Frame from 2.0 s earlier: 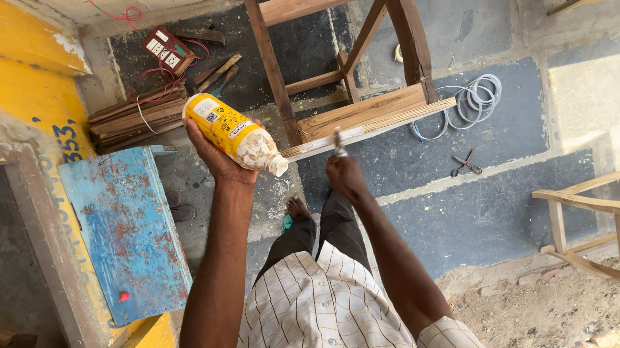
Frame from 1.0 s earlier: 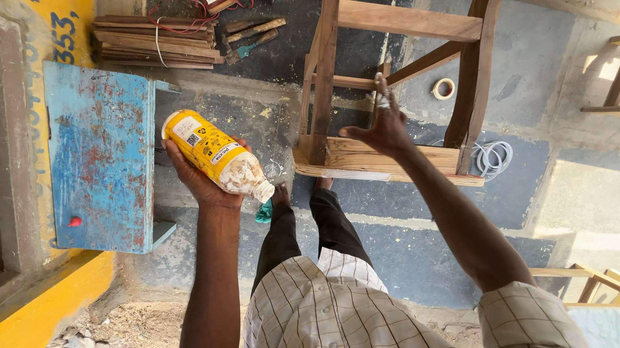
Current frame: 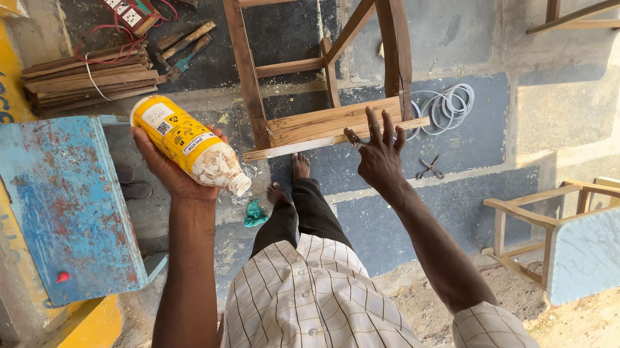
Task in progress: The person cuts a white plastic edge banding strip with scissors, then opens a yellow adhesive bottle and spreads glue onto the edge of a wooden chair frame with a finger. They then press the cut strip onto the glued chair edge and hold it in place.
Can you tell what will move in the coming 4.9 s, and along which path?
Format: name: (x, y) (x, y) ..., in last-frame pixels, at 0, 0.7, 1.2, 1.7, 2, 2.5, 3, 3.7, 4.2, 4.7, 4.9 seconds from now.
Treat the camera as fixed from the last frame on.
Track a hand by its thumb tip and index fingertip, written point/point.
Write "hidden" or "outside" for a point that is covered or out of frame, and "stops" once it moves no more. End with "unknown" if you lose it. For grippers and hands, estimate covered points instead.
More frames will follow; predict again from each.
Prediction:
yellow adhesive bottle: (188, 144) (243, 121) (259, 116) (240, 134) (241, 138) (236, 144) (218, 146) (210, 153) stops
left hand: (129, 135)/(173, 114) (184, 110)/(218, 88) (206, 94)/(238, 76) (190, 119)/(221, 98) (188, 121)/(221, 100) (185, 129)/(218, 108) (163, 132)/(200, 108) (151, 141)/(192, 117) (147, 142)/(187, 115) (145, 144)/(189, 118) (152, 141)/(193, 116)
right hand: (371, 153)/(350, 135) (327, 205)/(316, 178) (341, 222)/(340, 221) (337, 174)/(336, 155) (331, 174)/(333, 152) (341, 158)/(343, 161) (311, 173)/(314, 170) (321, 172)/(335, 140) (283, 184)/(291, 183) (282, 176)/(290, 179) (287, 179)/(295, 181)

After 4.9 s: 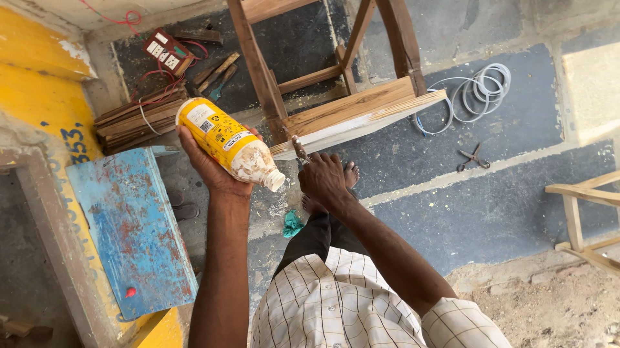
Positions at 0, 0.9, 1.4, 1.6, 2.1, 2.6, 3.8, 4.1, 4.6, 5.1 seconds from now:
yellow adhesive bottle: (228, 143) (260, 114) (328, 76) (357, 70) (341, 74) (306, 91) (290, 92) (287, 94) (284, 93) (299, 91)
left hand: (175, 132)/(210, 111) (210, 99)/(243, 84) (290, 52)/(311, 41) (318, 40)/(336, 31) (298, 65)/(319, 48) (262, 79)/(284, 61) (244, 74)/(271, 60) (240, 74)/(268, 61) (240, 73)/(271, 60) (257, 69)/(286, 56)
right hand: (309, 169)/(318, 171) (387, 154)/(382, 138) (361, 168)/(360, 172) (395, 161)/(397, 155) (425, 143)/(408, 110) (420, 119)/(416, 102) (394, 131)/(392, 137) (362, 153)/(356, 128) (401, 144)/(398, 115) (420, 136)/(417, 100)

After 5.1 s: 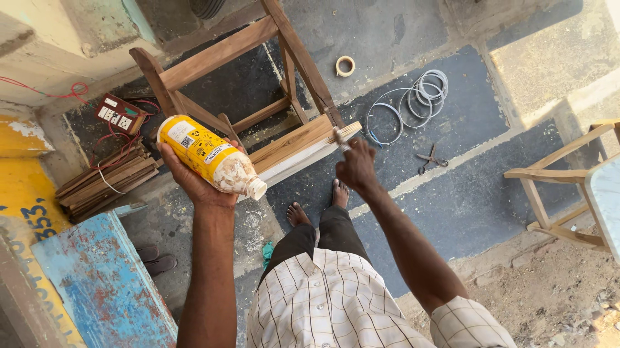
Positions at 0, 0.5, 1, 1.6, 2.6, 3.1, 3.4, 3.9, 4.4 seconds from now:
yellow adhesive bottle: (209, 157) (242, 126) (281, 100) (265, 118) (252, 137) (249, 140) (249, 141) (248, 141) (241, 148)
left hand: (157, 150)/(190, 127) (192, 118)/(220, 102) (233, 87)/(254, 66) (217, 114)/(244, 91) (205, 138)/(223, 114) (201, 135)/(228, 111) (200, 137)/(226, 111) (200, 138)/(224, 114) (191, 147)/(220, 120)
right hand: (350, 164)/(340, 132) (338, 189)/(319, 164) (332, 182)/(314, 164) (375, 153)/(356, 135) (353, 165)/(341, 136) (348, 166)/(343, 128) (341, 155)/(338, 160) (338, 167)/(327, 155) (316, 173)/(316, 176)

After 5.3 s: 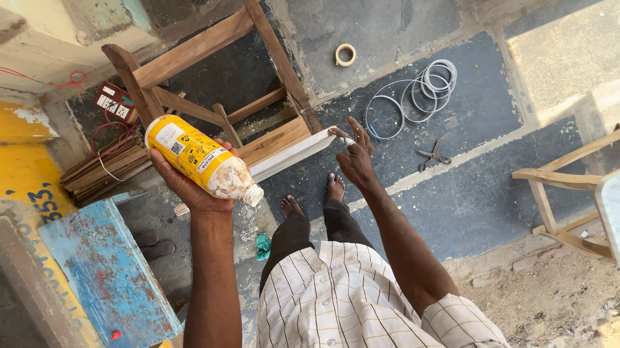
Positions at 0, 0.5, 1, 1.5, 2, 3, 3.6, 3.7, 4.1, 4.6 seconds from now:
yellow adhesive bottle: (201, 159) (215, 143) (220, 144) (218, 137) (206, 142) (211, 151) (219, 148) (215, 145) (214, 152) (248, 114)
left hand: (145, 157)/(188, 130) (160, 142)/(195, 116) (165, 134)/(203, 112) (163, 126)/(211, 107) (154, 132)/(197, 110) (160, 138)/(198, 119) (168, 131)/(210, 115) (167, 129)/(209, 113) (166, 133)/(212, 125) (193, 97)/(231, 82)
right hand: (341, 158)/(332, 126) (327, 167)/(324, 141) (340, 171)/(349, 152) (343, 165)/(346, 163) (359, 144)/(362, 131) (327, 179)/(338, 143) (328, 181)/(333, 180) (322, 174)/(320, 171) (314, 181)/(323, 150) (320, 196)/(301, 168)

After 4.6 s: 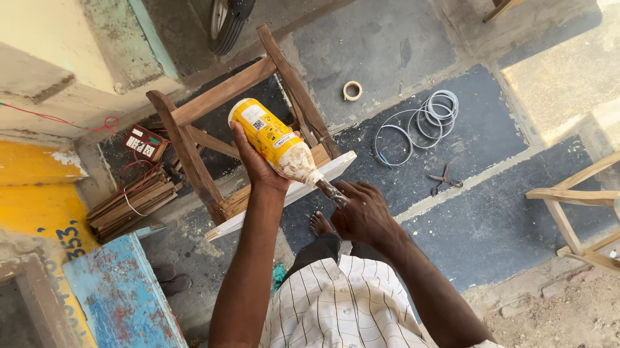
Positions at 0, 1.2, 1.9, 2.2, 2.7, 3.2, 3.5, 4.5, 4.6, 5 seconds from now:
yellow adhesive bottle: (274, 141) (283, 131) (274, 148) (275, 148) (277, 147) (281, 143) (284, 144) (285, 146) (284, 146) (298, 132)
left hand: (227, 128)/(257, 115) (238, 125)/(270, 108) (235, 142)/(269, 123) (235, 140)/(270, 123) (238, 139)/(270, 121) (242, 134)/(274, 117) (247, 132)/(278, 118) (246, 136)/(279, 121) (245, 136)/(279, 122) (261, 122)/(281, 111)
right hand: (343, 214)/(325, 187) (378, 179)/(366, 154) (346, 190)/(338, 192) (339, 193)/(337, 177) (355, 169)/(347, 159) (356, 178)/(347, 159) (355, 170)/(348, 152) (361, 168)/(352, 156) (365, 169)/(357, 157) (363, 193)/(350, 166)

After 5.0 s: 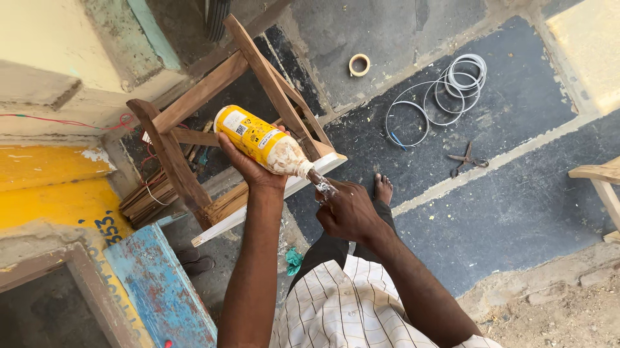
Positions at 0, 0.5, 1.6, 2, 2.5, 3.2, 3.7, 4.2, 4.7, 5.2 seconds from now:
yellow adhesive bottle: (262, 141) (267, 137) (250, 152) (251, 149) (252, 147) (251, 152) (250, 152) (241, 154) (231, 167) (223, 171)
left hand: (215, 138)/(245, 118) (219, 138)/(254, 111) (210, 148)/(243, 124) (213, 142)/(246, 121) (215, 139)/(248, 119) (214, 144)/(248, 124) (212, 146)/(251, 125) (203, 150)/(234, 126) (186, 167)/(223, 142) (178, 171)/(215, 146)
right hand: (328, 209)/(313, 180) (310, 209)/(302, 199) (336, 185)/(326, 168) (330, 188)/(324, 171) (328, 189)/(321, 190) (328, 190)/(323, 193) (328, 183)/(323, 185) (317, 202)/(307, 174) (340, 182)/(332, 173) (347, 170)/(329, 146)

